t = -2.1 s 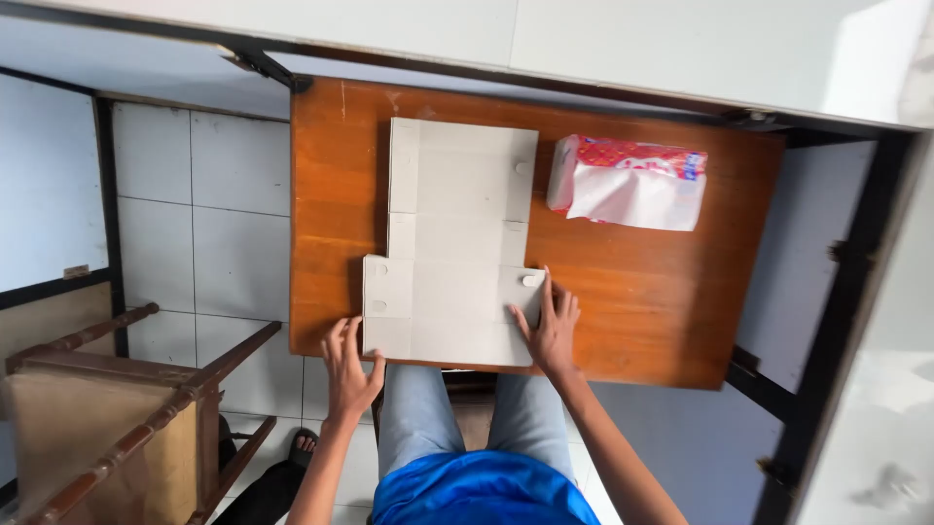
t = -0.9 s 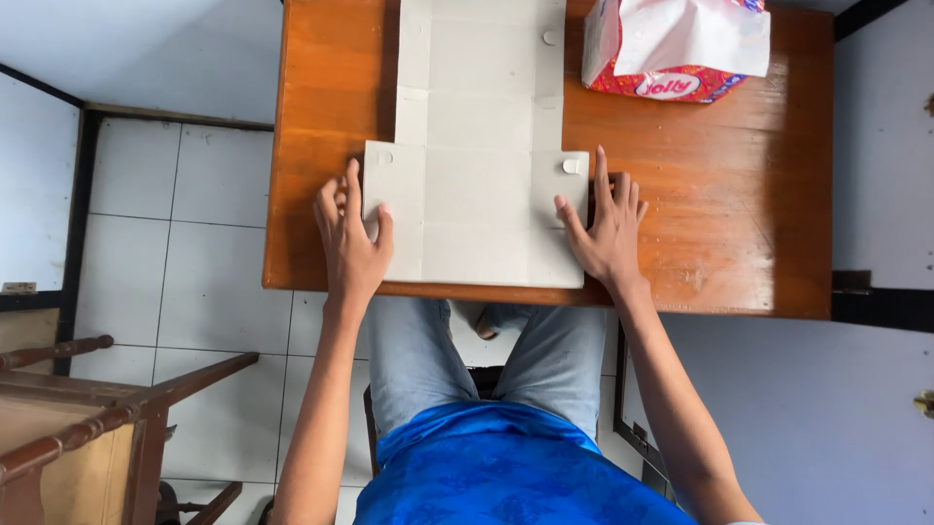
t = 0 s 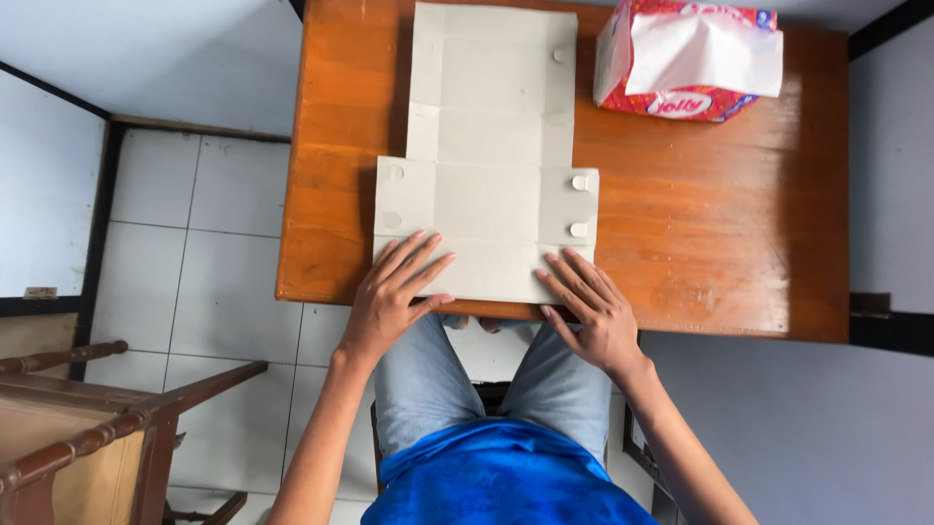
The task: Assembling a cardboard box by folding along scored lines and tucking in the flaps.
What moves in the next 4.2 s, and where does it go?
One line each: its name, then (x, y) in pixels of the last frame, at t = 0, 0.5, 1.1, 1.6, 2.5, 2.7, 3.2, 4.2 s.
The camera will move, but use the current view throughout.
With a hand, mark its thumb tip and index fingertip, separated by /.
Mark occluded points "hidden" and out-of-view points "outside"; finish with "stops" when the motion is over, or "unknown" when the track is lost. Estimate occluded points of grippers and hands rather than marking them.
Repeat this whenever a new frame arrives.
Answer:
right hand: (543, 304)/(534, 272) (550, 301)/(545, 275) (548, 303)/(545, 274) (546, 302)/(546, 272) (546, 301)/(545, 272) (541, 302)/(544, 271) (525, 296)/(524, 271) (526, 296)/(522, 275)

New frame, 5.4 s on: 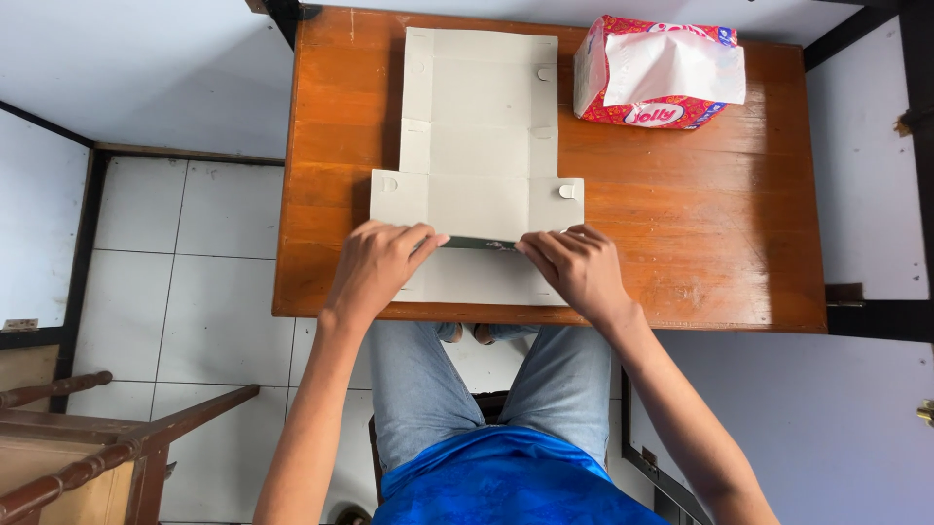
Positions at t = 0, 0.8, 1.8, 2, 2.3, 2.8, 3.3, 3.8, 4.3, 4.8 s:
left hand: (442, 243)/(433, 245) (447, 218)/(449, 212) (440, 243)/(440, 198) (431, 243)/(433, 206) (405, 255)/(422, 247) (399, 271)/(408, 244) (394, 272)/(406, 243) (399, 273)/(407, 245) (439, 235)/(440, 195) (459, 297)/(464, 280)
right hand: (522, 246)/(525, 248) (510, 199)/(521, 190) (514, 275)/(505, 251) (539, 275)/(527, 251) (549, 281)/(546, 256) (545, 283)/(535, 253) (571, 276)/(557, 254) (571, 276)/(559, 251) (535, 237)/(537, 192) (543, 292)/(535, 282)

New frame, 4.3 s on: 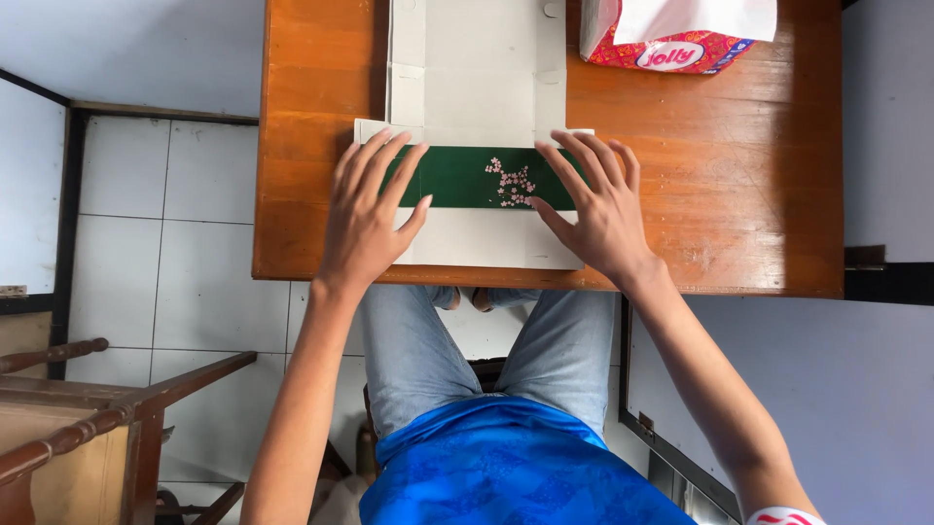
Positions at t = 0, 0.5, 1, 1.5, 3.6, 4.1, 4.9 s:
cardboard box blank with green floral side: (479, 102) (480, 115) (481, 114) (484, 116) (477, 115) (479, 119) (480, 125)
red Jolly tissue pack: (674, 32) (674, 32) (674, 32) (684, 7) hidden hidden hidden
left hand: (428, 193)/(428, 146) (451, 261)/(457, 242) (469, 269)/(465, 243) (464, 265)/(470, 241) (462, 262)/(469, 239) (463, 262)/(471, 241) (465, 262)/(482, 238)
right hand: (534, 195)/(537, 143) (541, 256)/(533, 244) (578, 257)/(579, 229) (726, 46)/(736, 80) outside/(925, 337) (577, 276)/(601, 241) (466, 291)/(487, 240)

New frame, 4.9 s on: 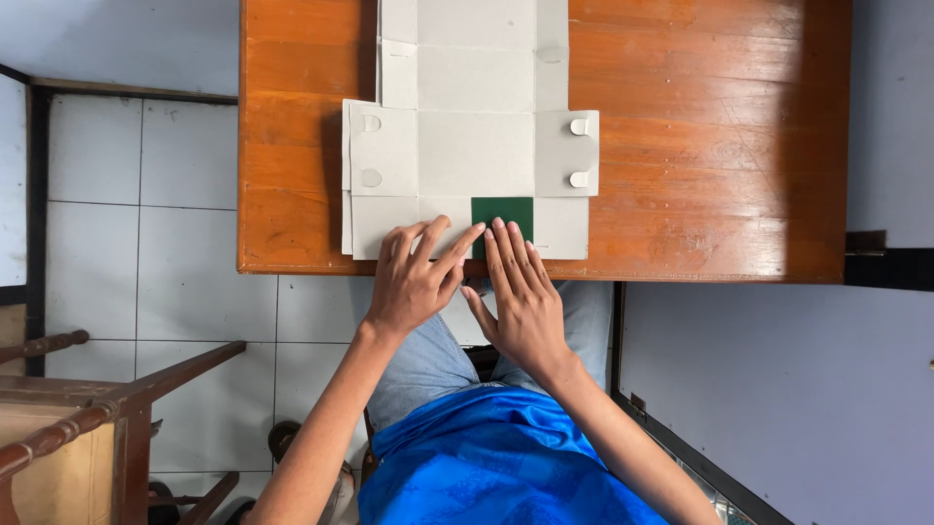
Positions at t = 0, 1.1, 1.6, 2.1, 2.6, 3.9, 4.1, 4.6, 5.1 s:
left hand: (460, 254)/(478, 228) (475, 260)/(479, 231) (474, 260)/(478, 231) (458, 260)/(462, 233) (372, 255)/(347, 221) (429, 271)/(405, 240) (443, 271)/(423, 236) (466, 293)/(443, 240) (439, 273)/(419, 227)
right hand: (462, 285)/(484, 231) (495, 301)/(529, 244) (504, 297)/(527, 253) (547, 234)/(575, 196) (496, 266)/(492, 237) (437, 214)/(412, 180) (453, 193)/(414, 156) (474, 179)/(430, 141) (464, 178)/(441, 156)

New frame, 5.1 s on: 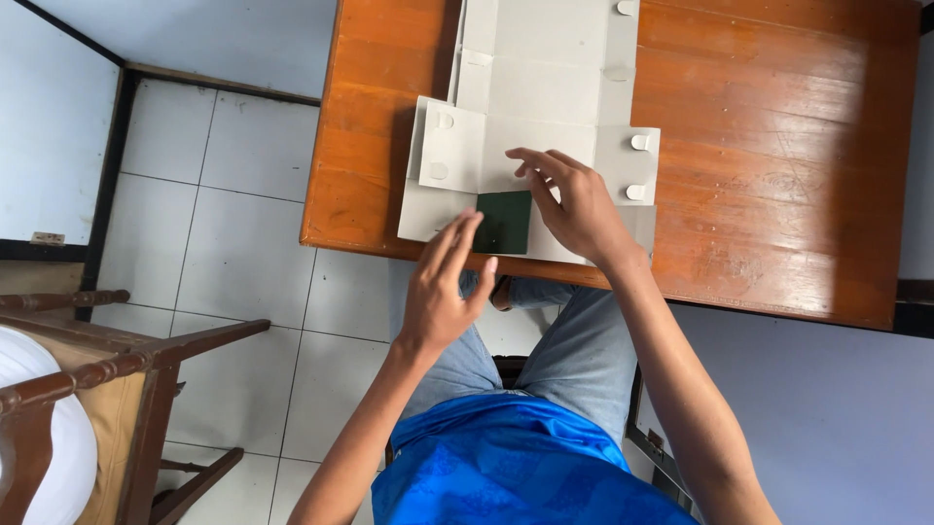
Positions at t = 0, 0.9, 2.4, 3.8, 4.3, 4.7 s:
cardboard box blank with green floral side: (543, 115) (543, 107) (553, 105) (561, 54) (554, 83) (551, 96)
left hand: (494, 260)/(481, 215) (436, 186)/(428, 144) (483, 150)/(501, 111) (502, 152)/(521, 115) (491, 178)/(508, 152) (498, 198)/(502, 170)
right hand: (531, 172)/(511, 151) (488, 226)/(487, 197) (466, 243)/(466, 201) (514, 226)/(513, 174) (507, 246)/(504, 197) (502, 244)/(496, 213)

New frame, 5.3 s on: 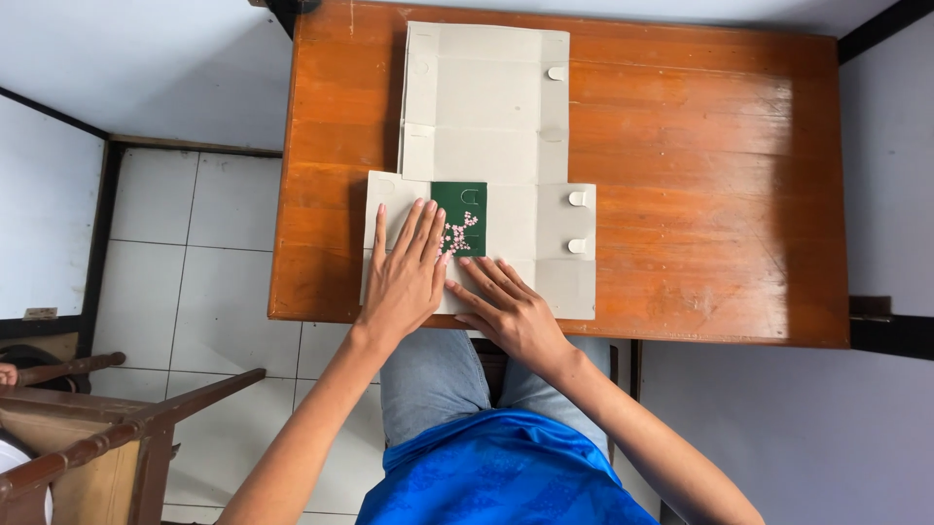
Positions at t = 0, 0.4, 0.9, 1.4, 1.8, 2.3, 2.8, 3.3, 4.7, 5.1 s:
left hand: (447, 255)/(444, 214) (436, 252)/(423, 230) (485, 303)/(482, 265) (497, 272)/(501, 236) (549, 299)/(500, 238) (546, 292)/(496, 228) (519, 274)/(499, 209) (522, 283)/(505, 222) (524, 300)/(508, 263) (521, 273)/(523, 262)
right hand: (456, 313)/(445, 284) (456, 316)/(445, 287) (580, 261)/(577, 240) (589, 226)/(580, 210) (573, 216)/(563, 207) (533, 242)/(523, 210) (523, 239)/(530, 182) (532, 258)/(535, 219) (583, 225)/(579, 195) (590, 224)/(570, 201)

